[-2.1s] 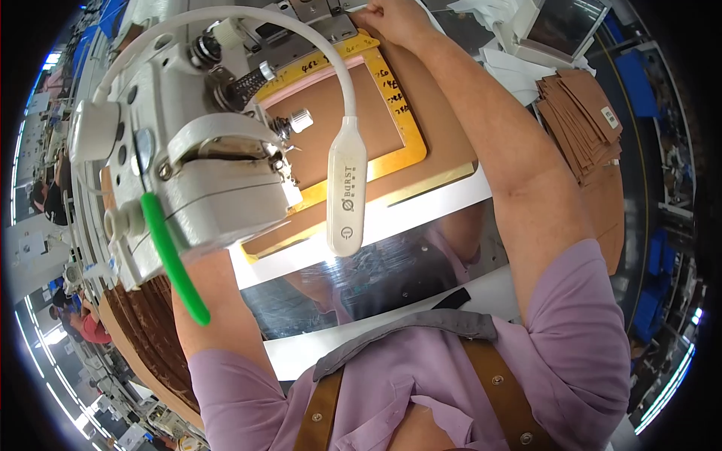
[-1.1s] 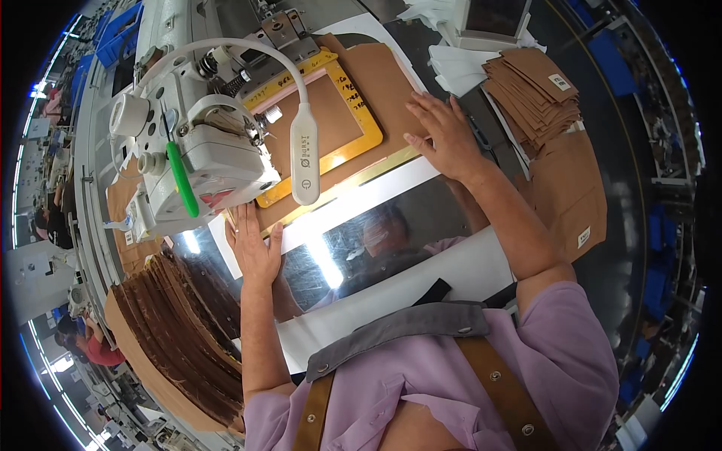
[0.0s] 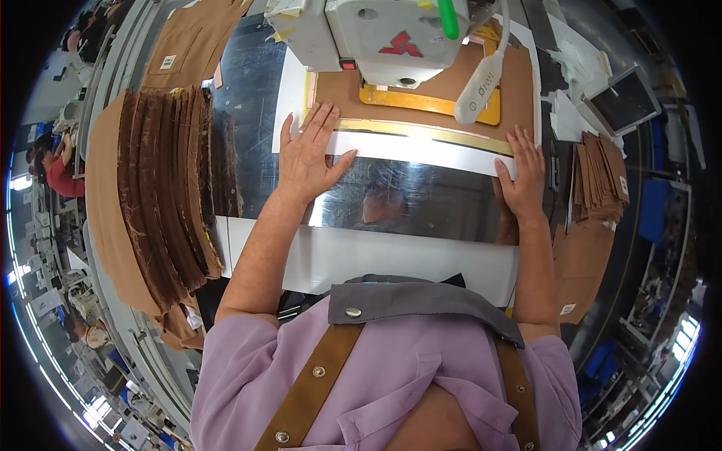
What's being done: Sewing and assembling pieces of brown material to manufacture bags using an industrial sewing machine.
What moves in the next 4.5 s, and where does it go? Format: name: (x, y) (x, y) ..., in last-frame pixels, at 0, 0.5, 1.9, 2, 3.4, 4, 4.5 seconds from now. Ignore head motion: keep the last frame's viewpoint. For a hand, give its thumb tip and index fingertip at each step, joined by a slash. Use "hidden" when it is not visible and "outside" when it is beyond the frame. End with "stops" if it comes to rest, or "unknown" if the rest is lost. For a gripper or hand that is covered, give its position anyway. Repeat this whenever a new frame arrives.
white and yellow sewing template with brown panel: (417, 79) (419, 73) (416, 67) (418, 67) (420, 63) (440, 54) (433, 78)
left hand: (350, 150)/(336, 110) (351, 145)/(334, 105) (328, 138)/(324, 104) (328, 138)/(324, 104) (338, 131)/(322, 100) (341, 129)/(316, 100) (307, 58)/(294, 42)
right hand: (498, 160)/(509, 135) (497, 160)/(507, 132) (497, 152)/(512, 130) (497, 151)/(513, 130) (504, 147)/(517, 125) (514, 148)/(529, 127) (499, 156)/(516, 134)

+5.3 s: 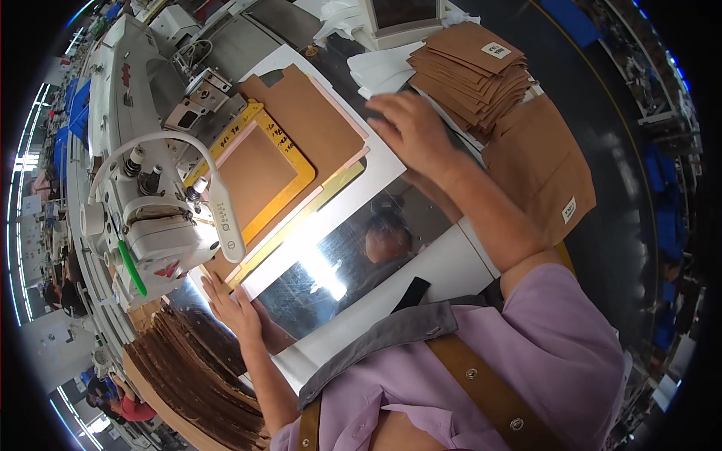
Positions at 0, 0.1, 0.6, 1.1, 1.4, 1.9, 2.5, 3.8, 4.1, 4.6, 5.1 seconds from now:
brown pocket piece with white label: (476, 47) (476, 47) (463, 45) (466, 43) (464, 44) (370, 133) (330, 243) (311, 235) (295, 207) (277, 194) (272, 187)
left hand: (235, 282)/(213, 270) (251, 298)/(226, 286) (258, 306)/(234, 294) (262, 300)/(240, 289) (270, 301)/(249, 289) (289, 263)/(292, 244) (295, 240)/(271, 223) (261, 236)/(265, 232) (237, 250)/(238, 241) (198, 213)/(196, 207) (217, 194)/(214, 190)
right hand: (376, 124)/(371, 104) (384, 85)/(380, 70) (463, 55)/(471, 51) (474, 45)/(484, 47) (476, 49)/(482, 46) (381, 137)/(381, 129) (287, 229)/(288, 222) (263, 228)/(268, 222) (244, 204)/(247, 201) (226, 188)/(225, 190) (231, 167)/(230, 167)

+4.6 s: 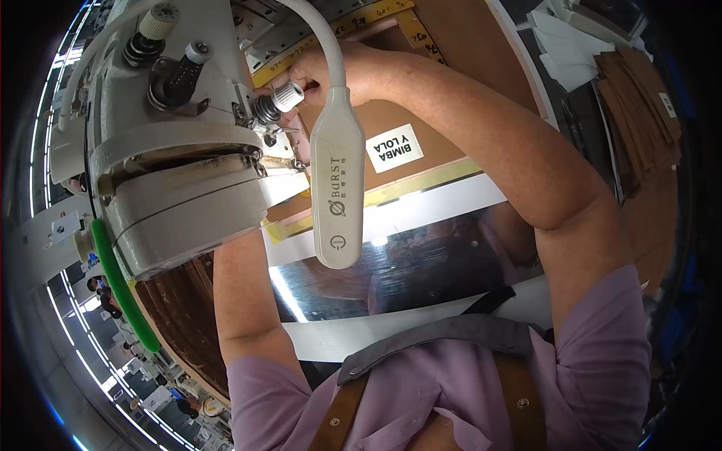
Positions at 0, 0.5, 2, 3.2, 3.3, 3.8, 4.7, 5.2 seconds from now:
brown pocket piece with white label: (381, 130) (377, 121) (362, 128) (369, 110) (367, 111) (371, 109) (361, 108) (370, 108)
white and yellow sewing template with brown panel: (372, 124) (372, 124) (372, 124) (355, 123) stops
left hand: (257, 122)/(256, 114) (290, 103)/(288, 97) (290, 102)/(278, 97) (362, 178)/(332, 155) (360, 181)/(331, 158) (371, 184)/(337, 160) (370, 181)/(334, 158) (379, 179)/(336, 150)
right hand: (310, 101)/(308, 102) (325, 74)/(322, 73) (324, 111)/(312, 98) (338, 126)/(317, 77) (338, 127)/(319, 77) (333, 122)/(319, 82) (338, 98)/(327, 72) (349, 103)/(332, 77)

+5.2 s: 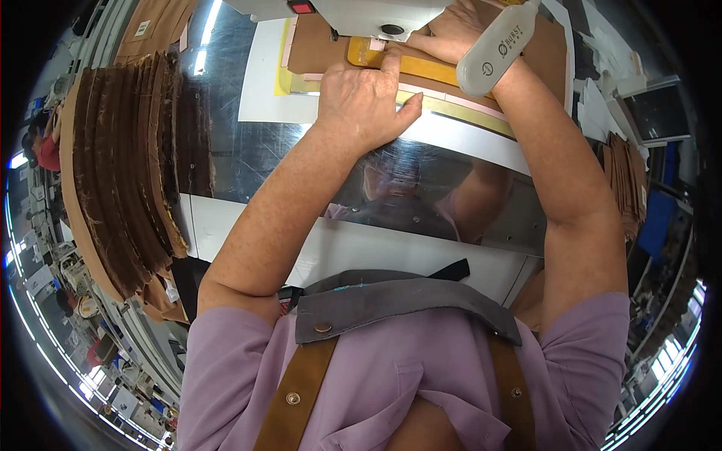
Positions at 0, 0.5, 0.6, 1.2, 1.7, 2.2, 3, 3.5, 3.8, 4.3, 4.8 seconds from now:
brown pocket piece with white label: (434, 45) (437, 45) (438, 44) (442, 44) (433, 47) (439, 74) (434, 110) (440, 107) stops
white and yellow sewing template with brown panel: (420, 45) (421, 44) (421, 42) (423, 44) (425, 52) (427, 78) (425, 112) stops
left hand: (414, 95)/(393, 51) (418, 98)/(397, 51) (418, 97)/(395, 51) (422, 102)/(398, 54) (406, 107)/(391, 65) (375, 143)/(377, 95) (370, 183)/(375, 131) (408, 112)/(411, 74) (425, 113)/(426, 69) stops
right hand: (410, 33)/(410, 9) (408, 36)/(406, 10) (406, 36)/(404, 9) (399, 32)/(397, 4) (398, 31)/outside (406, 51)/(407, 27) (401, 93)/(397, 64) (488, 89)/(502, 74) (491, 82)/(501, 75) (497, 75)/(501, 75) (501, 77)/(501, 78)

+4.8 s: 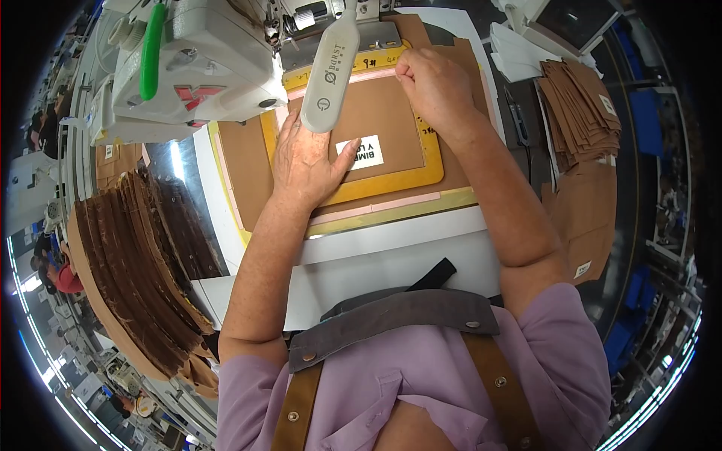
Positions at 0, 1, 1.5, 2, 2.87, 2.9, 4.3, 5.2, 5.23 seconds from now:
brown pocket piece with white label: (362, 129) (356, 134) (356, 132) (357, 134) (324, 140) (322, 141) (262, 159) (257, 165) (257, 166)
white and yellow sewing template with brown panel: (353, 135) (351, 140) (351, 136) (349, 142) (322, 146) (320, 147) (267, 163) (266, 168) (266, 169)
left hand: (353, 141)/(334, 103) (332, 143)/(311, 109) (331, 142)/(315, 108) (333, 142)/(318, 113) (298, 148)/(285, 118) (297, 149)/(282, 118) (247, 163)/(229, 134) (292, 141)/(295, 117) (292, 141)/(294, 117)
right hand: (403, 74)/(404, 74) (364, 128)/(378, 85) (364, 129)/(376, 82) (369, 129)/(373, 85) (340, 136)/(344, 95) (338, 137)/(342, 96) (296, 155)/(295, 117) (332, 81)/(351, 59) (331, 81)/(351, 60)

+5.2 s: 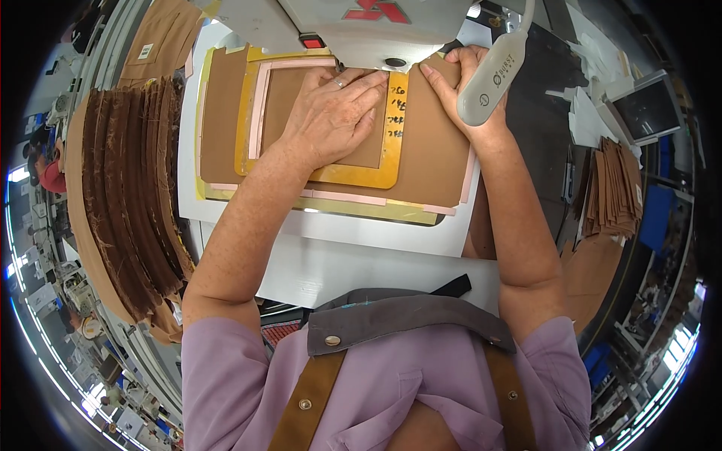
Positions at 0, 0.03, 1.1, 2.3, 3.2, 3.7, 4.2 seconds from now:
brown pocket piece with white label: (320, 120) (320, 120) (322, 118) (320, 119) (321, 118) (320, 108) (322, 85)
white and yellow sewing template with brown panel: (327, 126) (327, 127) (328, 125) (322, 128) (327, 125) (328, 115) (333, 91)
left hand: (368, 110)/(380, 88) (369, 110)/(379, 88) (371, 116)/(386, 84) (364, 133)/(382, 103) (368, 127)/(379, 93) (367, 119)/(377, 93) (369, 110)/(381, 87)
right hand: (428, 70)/(454, 59) (427, 70)/(454, 61) (432, 68)/(452, 75) (383, 188)/(385, 168) (379, 188)/(383, 169) (382, 174)/(384, 156) (388, 146)/(383, 122)

